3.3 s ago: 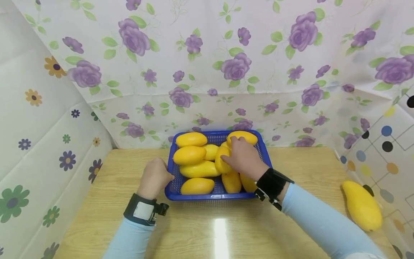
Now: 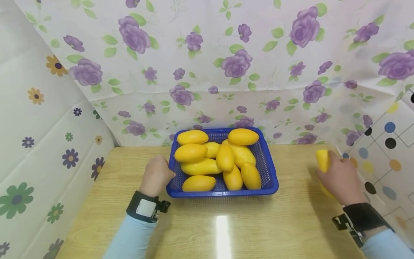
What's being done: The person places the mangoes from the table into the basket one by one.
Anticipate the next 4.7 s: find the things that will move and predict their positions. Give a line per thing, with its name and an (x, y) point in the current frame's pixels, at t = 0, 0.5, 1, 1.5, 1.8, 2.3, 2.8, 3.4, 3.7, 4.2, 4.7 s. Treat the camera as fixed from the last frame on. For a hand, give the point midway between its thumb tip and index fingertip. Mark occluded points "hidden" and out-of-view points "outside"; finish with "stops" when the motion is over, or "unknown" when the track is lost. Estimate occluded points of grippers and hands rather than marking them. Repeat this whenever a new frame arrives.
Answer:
large long yellow mango: (328, 173) (281, 134) (251, 143) (246, 147) (245, 150) (246, 151) (249, 152) stops
left hand: (172, 173) (172, 173) (173, 174) (172, 173) (172, 173) (172, 173) (173, 174) (167, 158) (154, 144) (152, 152) unknown
right hand: (316, 158) (273, 131) (241, 141) (235, 146) (236, 148) (236, 147) (251, 138) (284, 136) (300, 139) (297, 153) unknown

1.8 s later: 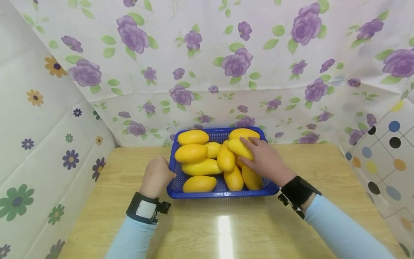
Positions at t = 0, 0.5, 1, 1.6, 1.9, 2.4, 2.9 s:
left hand: (172, 174) (173, 174) (173, 174) (167, 158) (154, 144) (152, 153) unknown
right hand: (237, 148) (237, 147) (251, 138) (285, 135) (301, 139) (299, 153) unknown

